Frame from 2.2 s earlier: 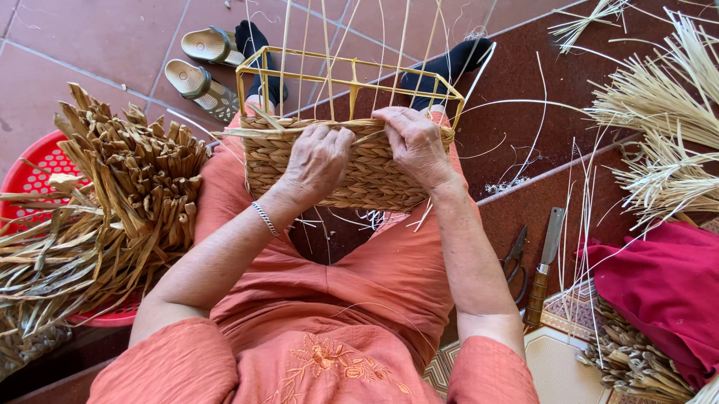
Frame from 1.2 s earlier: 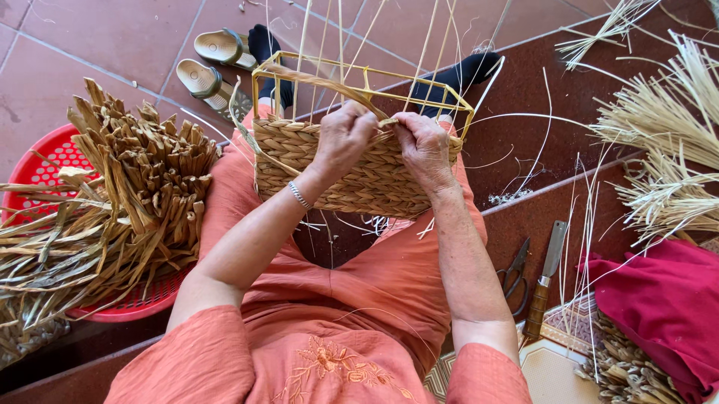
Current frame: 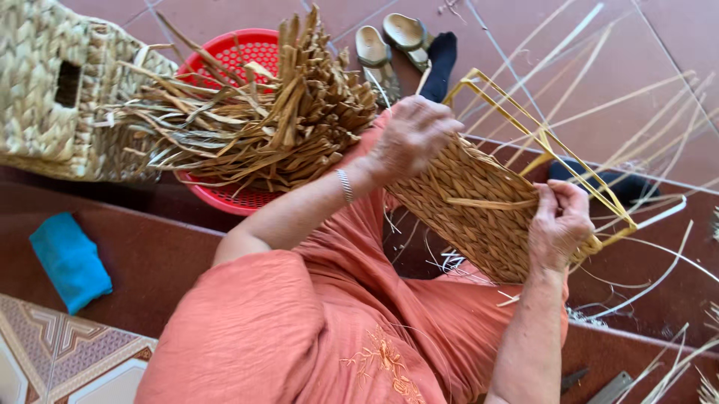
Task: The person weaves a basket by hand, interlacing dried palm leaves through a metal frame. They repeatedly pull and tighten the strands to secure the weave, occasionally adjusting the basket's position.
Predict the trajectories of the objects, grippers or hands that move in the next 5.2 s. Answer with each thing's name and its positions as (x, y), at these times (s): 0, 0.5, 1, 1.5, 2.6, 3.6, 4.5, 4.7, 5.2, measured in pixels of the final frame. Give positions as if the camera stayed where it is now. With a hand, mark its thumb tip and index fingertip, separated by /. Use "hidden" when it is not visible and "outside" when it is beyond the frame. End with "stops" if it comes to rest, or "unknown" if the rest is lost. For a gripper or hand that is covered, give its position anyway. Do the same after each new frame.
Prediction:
partly woven basket on yellow metal frame: (500, 191) (493, 190) (491, 191) (489, 208) (494, 210) (491, 206) (479, 206) stops
long dried brown leaf strand: hidden (238, 88) (239, 91) (393, 129) (469, 92) (465, 179) (470, 161) (473, 160) (455, 131)
left hand: (436, 138)/(450, 129) (302, 78)/(299, 72) (331, 84)/(330, 83) (522, 207)/(528, 203) (506, 197)/(525, 192) (508, 164)/(510, 160) (468, 171)/(464, 162) (475, 164)/(472, 162) (437, 125)/(434, 130)
right hand: (544, 184)/(552, 183) (546, 184)/(554, 181) (543, 192)/(552, 188) (531, 221)/(538, 218) (531, 191)/(545, 185) (529, 204)/(534, 192) (583, 254)/(576, 247) (575, 239)/(575, 244) (565, 239)/(581, 231)

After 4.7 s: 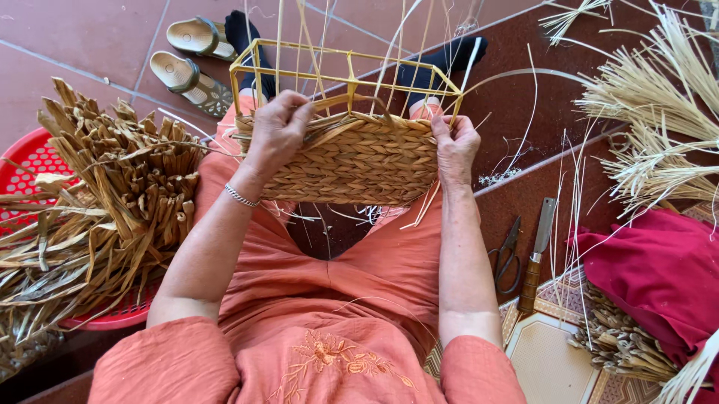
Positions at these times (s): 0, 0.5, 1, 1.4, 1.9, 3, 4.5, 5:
partly woven basket on yellow metal frame: (346, 139) (348, 138) (346, 136) (347, 138) (348, 136) (354, 135) (354, 132) (356, 127)
long dried brown leaf strand: (309, 107) (272, 92) (200, 111) (197, 112) (199, 118) (261, 85) (204, 87) (244, 63)
left hand: (313, 109)/(310, 108) (253, 98)/(255, 104) (170, 90)/(196, 95) (171, 89)/(196, 96) (186, 111)/(213, 135) (293, 87)/(305, 93) (266, 105)/(272, 89) (334, 78)/(323, 71)
right hand: (435, 114)/(439, 117) (423, 120)/(433, 104) (389, 119)/(392, 108) (389, 117)/(393, 113) (348, 128)/(336, 109) (344, 102)/(343, 95) (327, 109)/(322, 98) (343, 96)/(343, 90)

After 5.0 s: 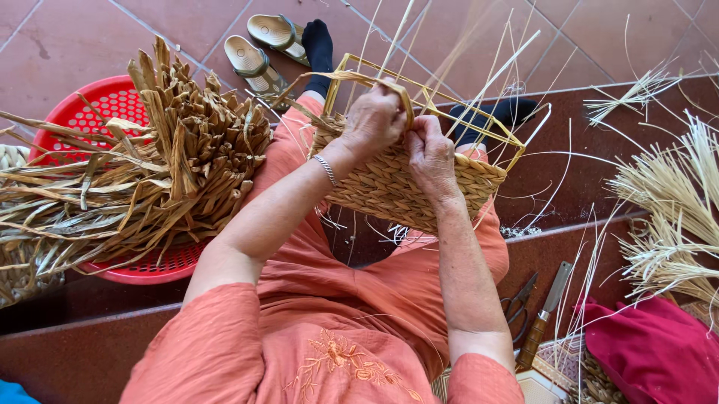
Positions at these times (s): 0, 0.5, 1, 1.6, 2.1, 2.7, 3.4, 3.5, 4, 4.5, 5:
partly woven basket on yellow metal frame: (413, 159) (412, 160) (407, 148) (403, 141) (408, 154) stops
long dried brown leaf strand: (331, 76) (306, 79) (294, 106) (301, 95) hidden hidden hidden hidden hidden hidden hidden
long dried tan leaf strand: hidden hidden hidden (97, 148) (194, 120) (244, 116) (243, 112) (243, 112) (240, 115) (251, 116) (243, 124)
left hand: (407, 111)/(399, 102) (347, 122)/(375, 134) (320, 108)/(323, 97) (192, 123)/(180, 124) (321, 113)/(319, 107) (377, 140)/(376, 132) (329, 168)/(323, 146) (342, 167)/(338, 147) (331, 97)/(344, 89) (385, 101)/(381, 96) (351, 135)/(354, 105)
right hand: (411, 128)/(412, 123) (394, 124)/(390, 123) (398, 114)/(397, 112) (400, 114)/(402, 106) (403, 129)/(408, 125) (401, 124)/(411, 115) (387, 150)/(383, 120) (389, 149)/(385, 119) (387, 123)/(389, 120) (394, 123)/(390, 118) (380, 128)/(378, 123)

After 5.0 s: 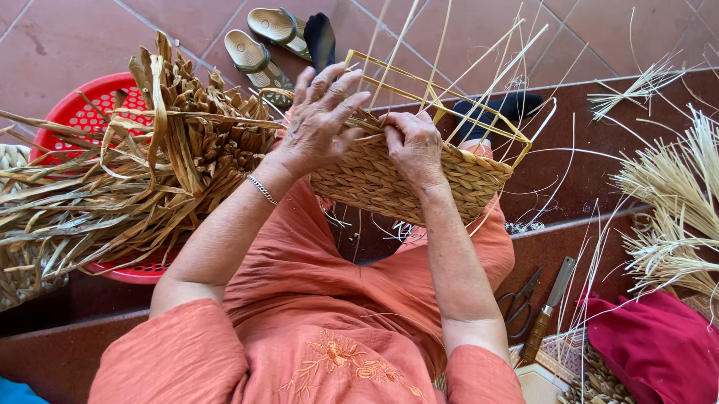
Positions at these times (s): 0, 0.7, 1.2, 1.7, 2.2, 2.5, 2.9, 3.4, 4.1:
long dried tan leaf strand: (247, 121) (240, 118) (241, 83) (274, 75) (261, 53) (241, 62) (234, 64) (236, 68) (240, 69)
left hand: (357, 133)/(360, 102) (328, 142)/(324, 127) (322, 75)/(324, 71) (376, 98)/(372, 97) (326, 99)/(349, 113) (329, 104)/(325, 96) (312, 98)/(311, 93) (330, 114)/(331, 111) (360, 70)/(359, 68)
right hand: (386, 125)/(385, 119) (383, 115)/(400, 98) (378, 116)/(376, 110) (388, 114)/(386, 108) (373, 111)/(372, 110) (371, 110)/(374, 113) (376, 106)/(387, 93) (358, 123)/(357, 110) (369, 107)/(364, 101)

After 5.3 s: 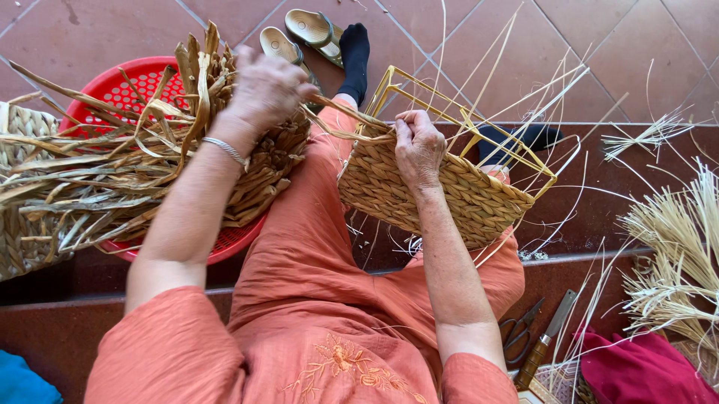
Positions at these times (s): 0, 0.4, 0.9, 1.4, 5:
partly woven basket on yellow metal frame: (440, 174) (440, 174) (441, 173) (440, 174) (429, 202)
long dried tan leaf strand: (303, 101) (300, 93) (290, 74) (289, 79) hidden
left hand: (318, 89)/(304, 81) (352, 148)/(352, 130) (344, 85)/(354, 76) (375, 110)/(385, 86) (267, 99)/(272, 100)
right hand: (400, 119)/(401, 119) (397, 114)/(397, 105) (386, 114)/(389, 107) (371, 110)/(386, 104) (566, 376)/(570, 373)

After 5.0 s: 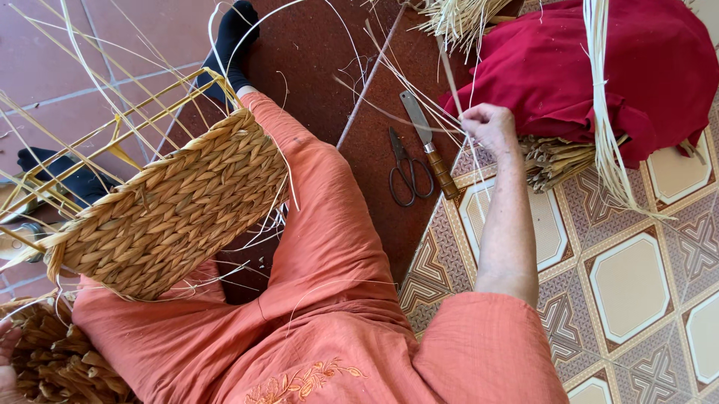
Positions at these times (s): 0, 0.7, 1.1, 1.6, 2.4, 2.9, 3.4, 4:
straight thin pale stick: hidden (416, 87) (424, 66) (180, 106) (87, 242) (96, 241) (93, 250) (178, 170)
thin flexible white strip: hidden hidden hidden hidden hidden (411, 70) (423, 32) (527, 42)
left hand: outside outside outside (131, 237)/(132, 222) (110, 248)/(113, 240) (106, 245)/(109, 244) (100, 251)/(104, 251) (210, 197)/(208, 183)
right hand: (461, 121)/(461, 115) (403, 101)/(407, 98) (418, 66)/(419, 61) (221, 152)/(217, 144) (341, 111)/(331, 117) (415, 59)/(414, 60) (422, 41)/(423, 38) (541, 4)/(546, 6)

